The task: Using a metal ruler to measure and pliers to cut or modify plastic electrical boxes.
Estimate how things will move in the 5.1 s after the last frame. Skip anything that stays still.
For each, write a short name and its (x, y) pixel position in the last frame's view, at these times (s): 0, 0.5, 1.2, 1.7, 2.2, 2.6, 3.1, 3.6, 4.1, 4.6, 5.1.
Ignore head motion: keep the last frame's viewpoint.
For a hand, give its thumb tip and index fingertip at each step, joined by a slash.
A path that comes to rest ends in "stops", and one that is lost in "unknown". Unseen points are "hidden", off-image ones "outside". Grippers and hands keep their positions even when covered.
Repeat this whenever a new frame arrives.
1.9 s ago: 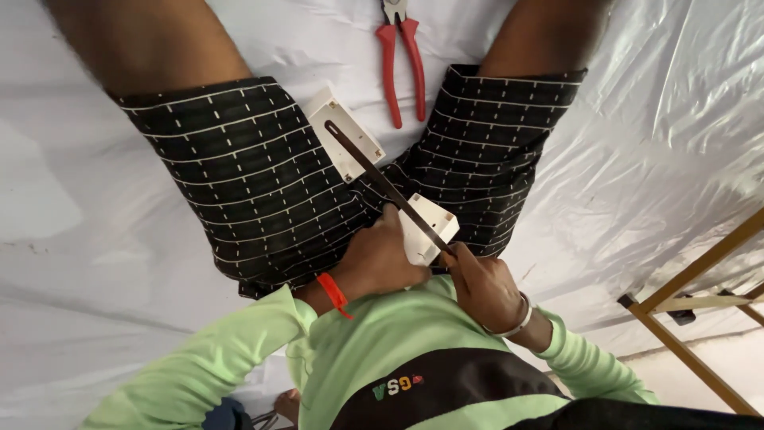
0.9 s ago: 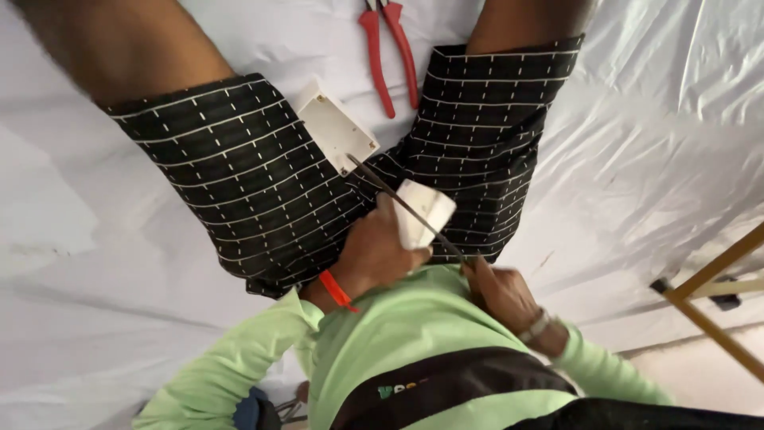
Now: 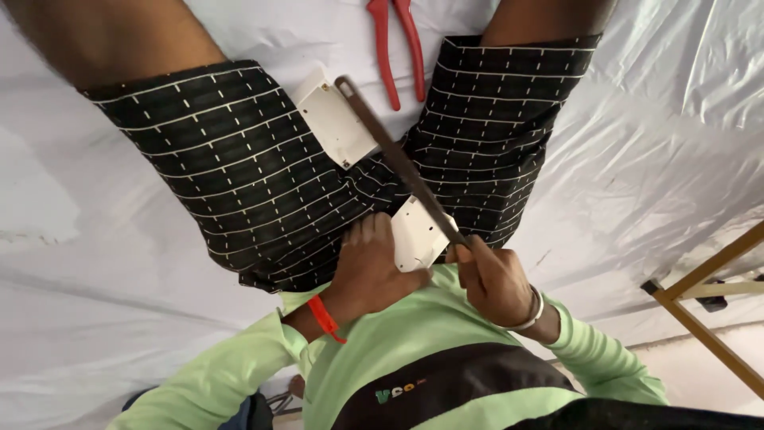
white plastic electrical box: (420, 234) (421, 235) (419, 222) (418, 220) (412, 227) (394, 233) (385, 240) (411, 236) (436, 235) (353, 226) (418, 220)
flat metal saw blade: (403, 166) (378, 197) (416, 223) (402, 217) (478, 211) (447, 136) (462, 123) (470, 115) (498, 99) (474, 170) (421, 157)
left hand: (427, 278)/(390, 234) (427, 272)/(396, 219) (421, 258)/(392, 215) (421, 261)/(393, 215) (417, 255)/(398, 221) (389, 281)/(427, 196) (354, 327)/(427, 197) (382, 330)/(442, 197) (426, 306)/(435, 196) (373, 311)/(353, 189) (433, 262)/(397, 216)
right hand: (459, 252)/(457, 256) (444, 263)/(454, 266) (464, 279)/(470, 271) (458, 272)/(459, 258) (500, 276)/(497, 274) (500, 247)/(468, 268) (490, 253)/(455, 267) (477, 256)/(439, 254) (507, 199)/(537, 130) (550, 190)/(549, 183) (479, 240)/(480, 232)

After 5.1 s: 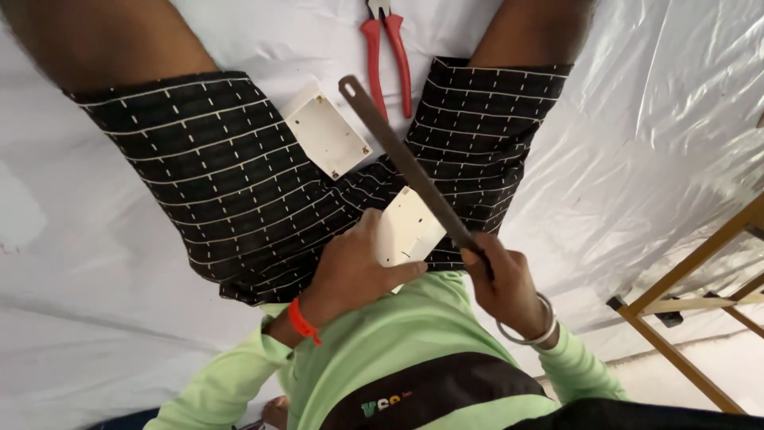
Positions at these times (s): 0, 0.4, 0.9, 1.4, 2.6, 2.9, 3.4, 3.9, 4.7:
flat metal saw blade: (412, 171) (374, 197) (371, 194) (383, 204) (411, 219) (418, 242) (364, 192) (404, 235) (411, 241)
left hand: (423, 272)/(387, 227) (420, 270)/(394, 207) (419, 258)/(392, 226) (419, 268)/(389, 239) (413, 274)/(381, 229) (411, 271)/(381, 230) (412, 274)/(382, 227) (415, 273)/(385, 228) (421, 279)/(392, 230)
right hand: (465, 251)/(466, 244) (440, 262)/(447, 261) (439, 268)/(443, 263) (442, 279)/(441, 264) (461, 290)/(455, 277) (460, 295)/(459, 285) (444, 285)/(442, 269) (453, 298)/(452, 279) (451, 301)/(453, 283)

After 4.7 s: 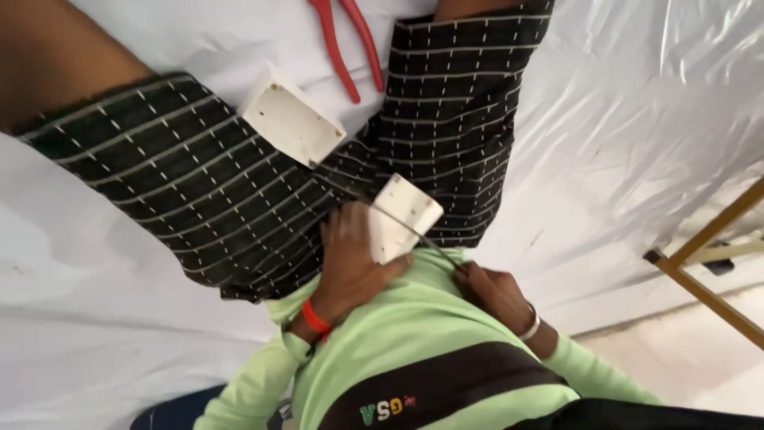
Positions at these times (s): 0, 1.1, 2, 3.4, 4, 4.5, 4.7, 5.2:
white plastic electrical box: (402, 217) (363, 209) outside outside outside outside outside outside
red-handled pliers: (345, 33) (345, 33) outside outside outside outside outside outside
left hand: (409, 257)/(372, 211) (366, 264)/(348, 174) (215, 30)/(217, 3) outside outside outside outside outside
right hand: (453, 275)/(452, 256) (413, 44)/(408, 49) (313, 17)/outside outside outside outside outside outside

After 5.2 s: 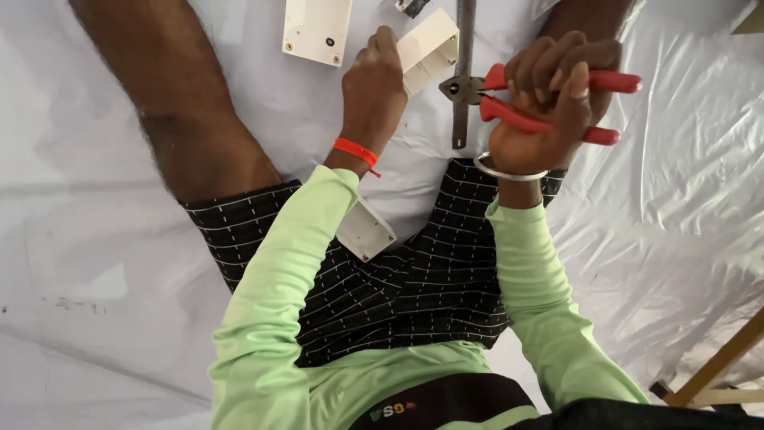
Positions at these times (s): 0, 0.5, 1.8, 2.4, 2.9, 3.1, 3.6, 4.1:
white plastic electrical box: (425, 51) (422, 39) (418, 27) (418, 31) (415, 33) (419, 25) (368, 72) (391, 165)
red-handled pliers: (528, 98) (484, 66) (463, 56) (488, 59) (453, 51) (481, 50) (478, 111) (412, 143)
left hand: (392, 67)/(392, 45) (392, 66)/(387, 35) (394, 63)/(383, 34) (397, 69)/(383, 40) (392, 56)/(382, 28) (389, 58)/(381, 33) (354, 73)/(346, 64) (381, 149)/(390, 139)
right hand: (579, 63)/(559, 82) (499, 45)/(498, 40) (486, 26)/(490, 25) (468, 39)/(479, 35) (461, 25)/(468, 24) (463, 30)/(474, 31) (479, 64)/(479, 69) (395, 183)/(405, 103)

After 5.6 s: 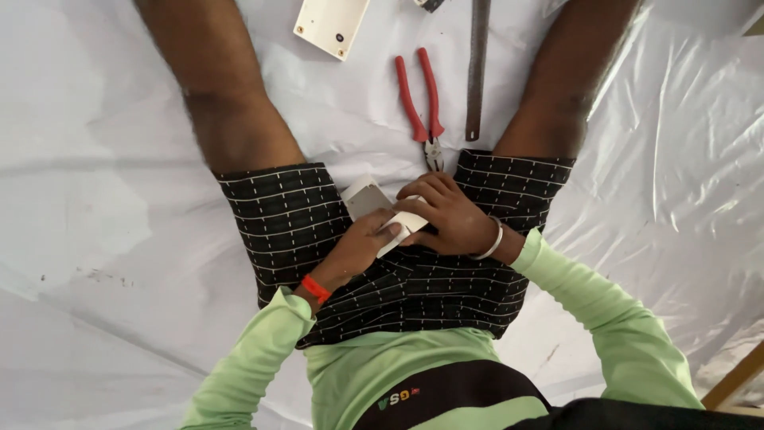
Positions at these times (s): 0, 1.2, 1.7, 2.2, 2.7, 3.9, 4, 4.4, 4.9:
white plastic electrical box: (402, 226) (436, 244) (429, 212) (435, 211) (437, 160) (389, 161) (390, 163) (370, 153) (361, 134)
red-handled pliers: (424, 117) (424, 117) (424, 117) (424, 117) (424, 117) (420, 124) (420, 120) (444, 124) (476, 186)
left hand: (399, 227)/(402, 221) (441, 262)/(433, 251) (428, 233)/(428, 225) (427, 227)/(426, 223) (430, 199)/(428, 196) (372, 166)/(376, 160) (374, 168)/(379, 162) (359, 159)/(364, 157) (357, 150)/(359, 148)
right hand: (404, 248)/(395, 207) (464, 196)/(465, 188) (442, 230)/(448, 223) (459, 234)/(449, 230) (460, 195)/(446, 199) (446, 118)/(410, 105) (435, 112)/(402, 102) (461, 128)/(426, 113) (490, 205)/(478, 194)

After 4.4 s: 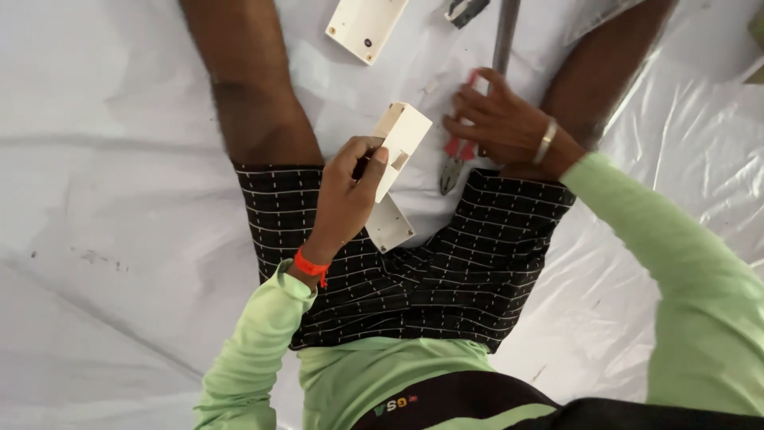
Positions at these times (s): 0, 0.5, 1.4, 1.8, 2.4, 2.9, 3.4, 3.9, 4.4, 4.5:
white plastic electrical box: (395, 148) (390, 129) (399, 118) (402, 115) (409, 119) (402, 138) (432, 102) (418, 110) (425, 124) (434, 122)
red-handled pliers: (464, 131) (493, 191) (468, 189) (468, 192) (472, 194) (486, 168) (503, 182) (504, 168) (496, 196) (492, 211)
left hand: (384, 153)/(388, 153) (385, 143)/(386, 142) (403, 153)/(406, 140) (410, 155)/(410, 142) (415, 156)/(409, 154) (415, 135)/(398, 156) (424, 132)/(414, 136) (421, 140)/(415, 137) (426, 142)/(420, 144) (427, 146)/(421, 147)
right hand: (478, 139)/(446, 121) (499, 215)/(488, 204) (466, 232)/(451, 203) (466, 231)/(456, 197) (461, 229)/(454, 205) (485, 202)/(486, 182) (493, 225)/(488, 190) (508, 216)/(498, 183) (487, 232)/(485, 217) (485, 243)/(477, 248)

